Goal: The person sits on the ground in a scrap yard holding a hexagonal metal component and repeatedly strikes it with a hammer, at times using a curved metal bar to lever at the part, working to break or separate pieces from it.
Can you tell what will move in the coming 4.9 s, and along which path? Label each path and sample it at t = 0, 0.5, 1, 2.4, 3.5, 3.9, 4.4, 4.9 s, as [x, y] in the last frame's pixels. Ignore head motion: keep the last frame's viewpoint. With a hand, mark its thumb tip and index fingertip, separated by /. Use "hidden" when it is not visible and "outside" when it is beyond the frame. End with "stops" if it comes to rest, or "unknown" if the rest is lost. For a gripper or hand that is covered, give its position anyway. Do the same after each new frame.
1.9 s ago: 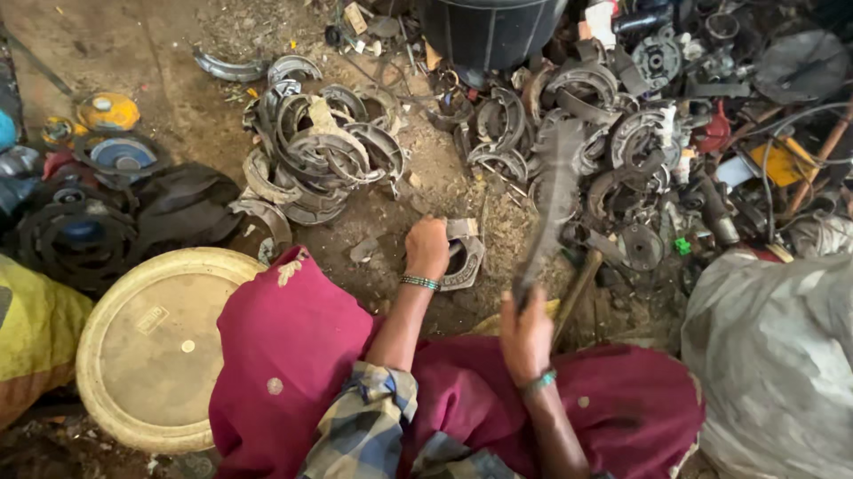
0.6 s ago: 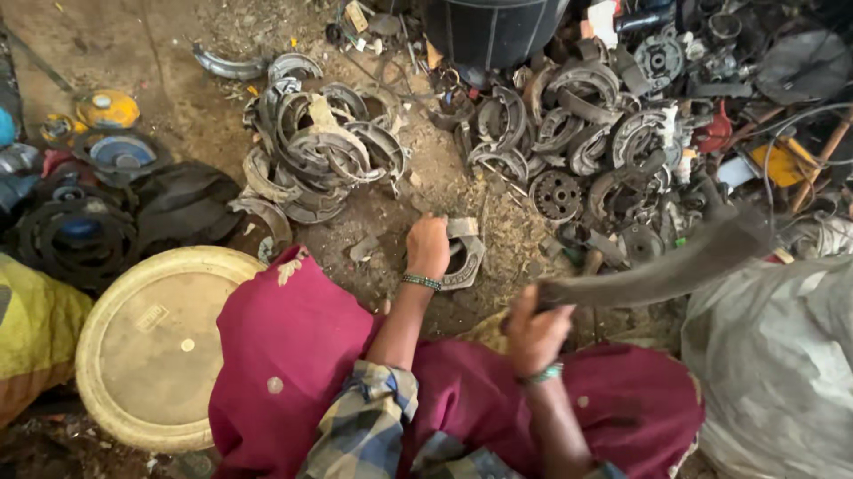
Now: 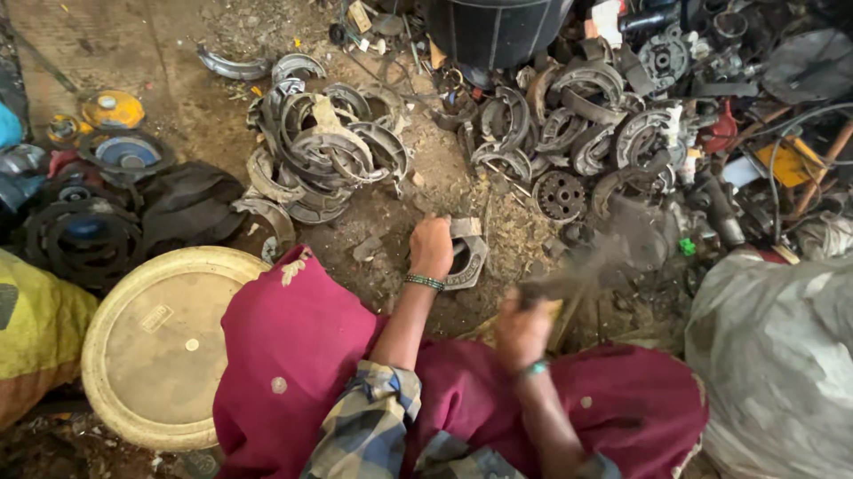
long curved metal blade: [586, 269] [630, 271] [521, 258] [491, 269] [519, 239] [495, 244] [488, 240] [499, 248]
left hand: [447, 220]/[444, 229] [442, 226]/[443, 232] [455, 246]/[446, 205] [457, 227]/[434, 200] [467, 236]/[465, 235] [471, 236]/[466, 233] [471, 234]/[464, 231] [466, 228]/[462, 224]
right hand: [508, 298]/[526, 292] [520, 297]/[536, 293] [503, 318]/[515, 307] [474, 321]/[488, 314] [490, 311]/[512, 295] [489, 315]/[505, 296] [485, 315]/[508, 297] [500, 316]/[518, 290]

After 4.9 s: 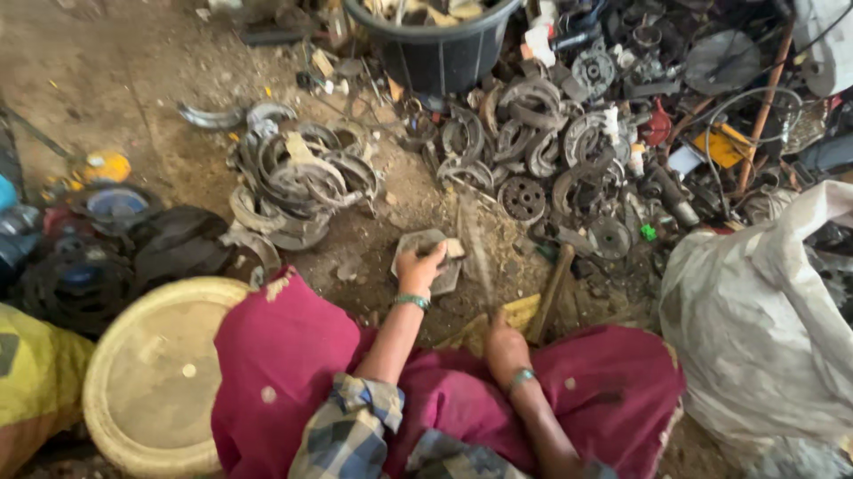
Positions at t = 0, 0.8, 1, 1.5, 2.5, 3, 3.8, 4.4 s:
long curved metal blade: [480, 259] [573, 232] [521, 255] [600, 273] [547, 224] [497, 239] [663, 279] [647, 267]
right hand: [490, 325]/[504, 297] [517, 313]/[542, 296] [489, 314]/[501, 306] [512, 306]/[524, 304] [510, 312]/[525, 301] [487, 320]/[502, 309] [528, 310]/[539, 303] [534, 311]/[546, 299]

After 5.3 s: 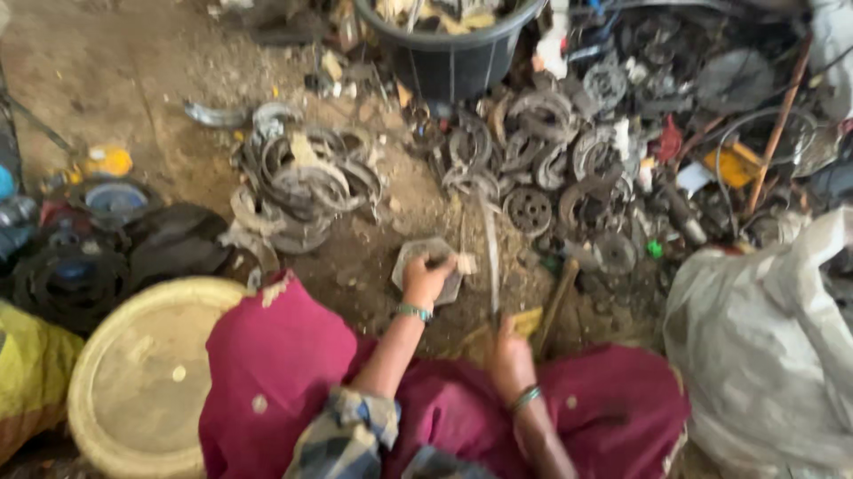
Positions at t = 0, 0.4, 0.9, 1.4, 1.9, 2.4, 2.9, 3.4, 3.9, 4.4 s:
long curved metal blade: [492, 253] [508, 259] [662, 300] [626, 250] [536, 235] [477, 267] [475, 265] [563, 265] [706, 318] [668, 254]
right hand: [484, 325]/[501, 315] [495, 324]/[505, 320] [534, 320]/[544, 311] [534, 324]/[552, 316] [511, 324]/[529, 309] [485, 339]/[502, 319] [493, 339]/[502, 321] [505, 323]/[513, 316] [540, 328]/[547, 323] [549, 329]/[562, 319]

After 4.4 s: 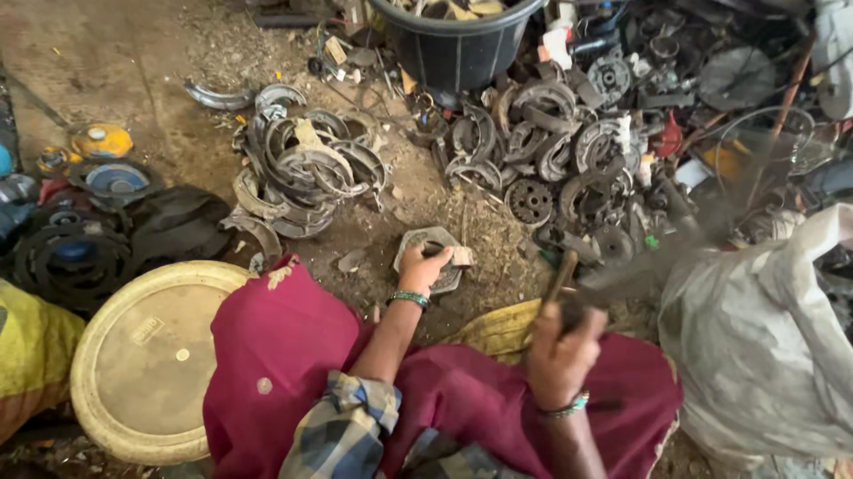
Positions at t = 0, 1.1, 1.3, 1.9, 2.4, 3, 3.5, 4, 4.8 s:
long curved metal blade: [666, 246] [503, 235] [695, 297] [694, 289] [594, 233] [565, 225] [514, 246] [473, 255] [591, 227]
right hand: [548, 318]/[560, 309] [488, 315]/[505, 305] [540, 312]/[549, 316] [540, 314]/[548, 320] [535, 310]/[550, 302] [517, 309]/[532, 306] [493, 303]/[510, 291] [468, 317]/[489, 294] [522, 304]/[534, 299]

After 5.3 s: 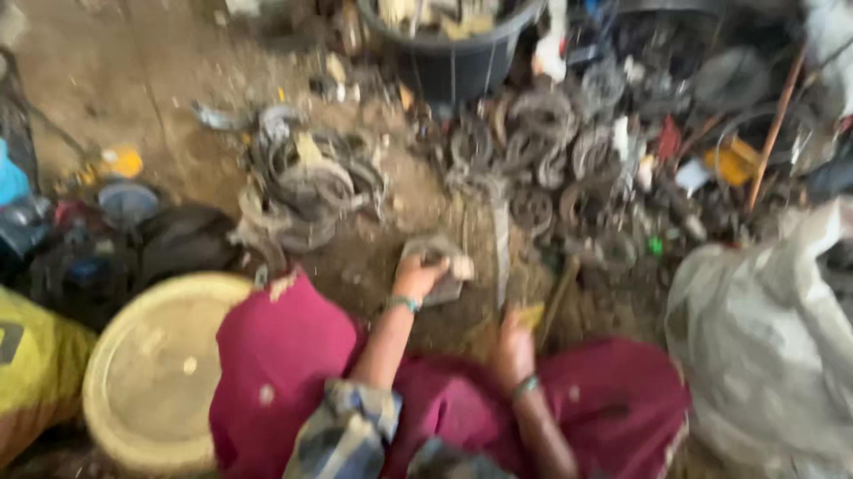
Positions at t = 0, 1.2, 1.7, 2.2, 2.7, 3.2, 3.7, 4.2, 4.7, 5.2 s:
long curved metal blade: [501, 246] [495, 257] [475, 261] [465, 263] [662, 297] [590, 244] [523, 229] [480, 259] [470, 256] [628, 282]
right hand: [489, 319]/[503, 309] [481, 320]/[495, 309] [470, 321]/[486, 312] [463, 326]/[478, 316] [522, 319]/[529, 323] [516, 318]/[530, 311] [500, 316]/[521, 306] [475, 323]/[494, 303] [480, 325]/[494, 303] [520, 306]/[531, 297]

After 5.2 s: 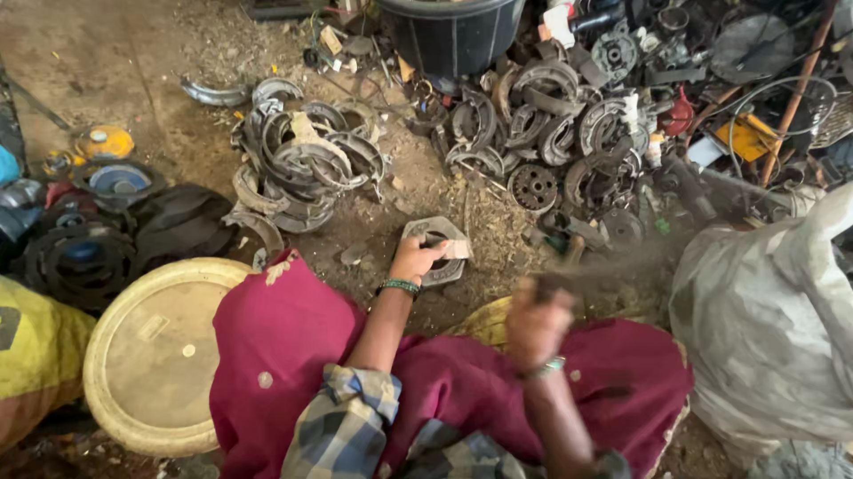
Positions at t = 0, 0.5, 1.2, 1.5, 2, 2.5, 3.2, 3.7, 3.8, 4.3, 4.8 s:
long curved metal blade: [633, 263] [698, 259] [655, 276] [509, 226] [499, 238] [490, 248] [486, 250] [485, 254] [485, 254] [491, 246] [477, 240]
small curved metal brake shoe: [450, 249] [452, 249] [453, 250] [453, 246] [439, 244] [440, 239] [417, 238] [425, 240] [425, 240] [432, 239] [439, 239]
left hand: [449, 242]/[444, 242] [449, 242]/[432, 236] [448, 245]/[437, 240] [451, 242]/[442, 233] [440, 235]/[425, 225] [436, 234]/[432, 230] [412, 234]/[397, 229] [423, 252]/[416, 227] [422, 251]/[416, 229] [425, 246]/[423, 241] [430, 241]/[428, 243]
right hand: [523, 287]/[534, 279] [540, 287]/[549, 289] [534, 277]/[541, 282] [493, 294]/[508, 281] [476, 311]/[487, 300] [474, 297]/[489, 285] [470, 305]/[480, 300] [467, 308]/[481, 303] [469, 307]/[482, 302] [473, 300]/[485, 293] [477, 302]/[490, 280]

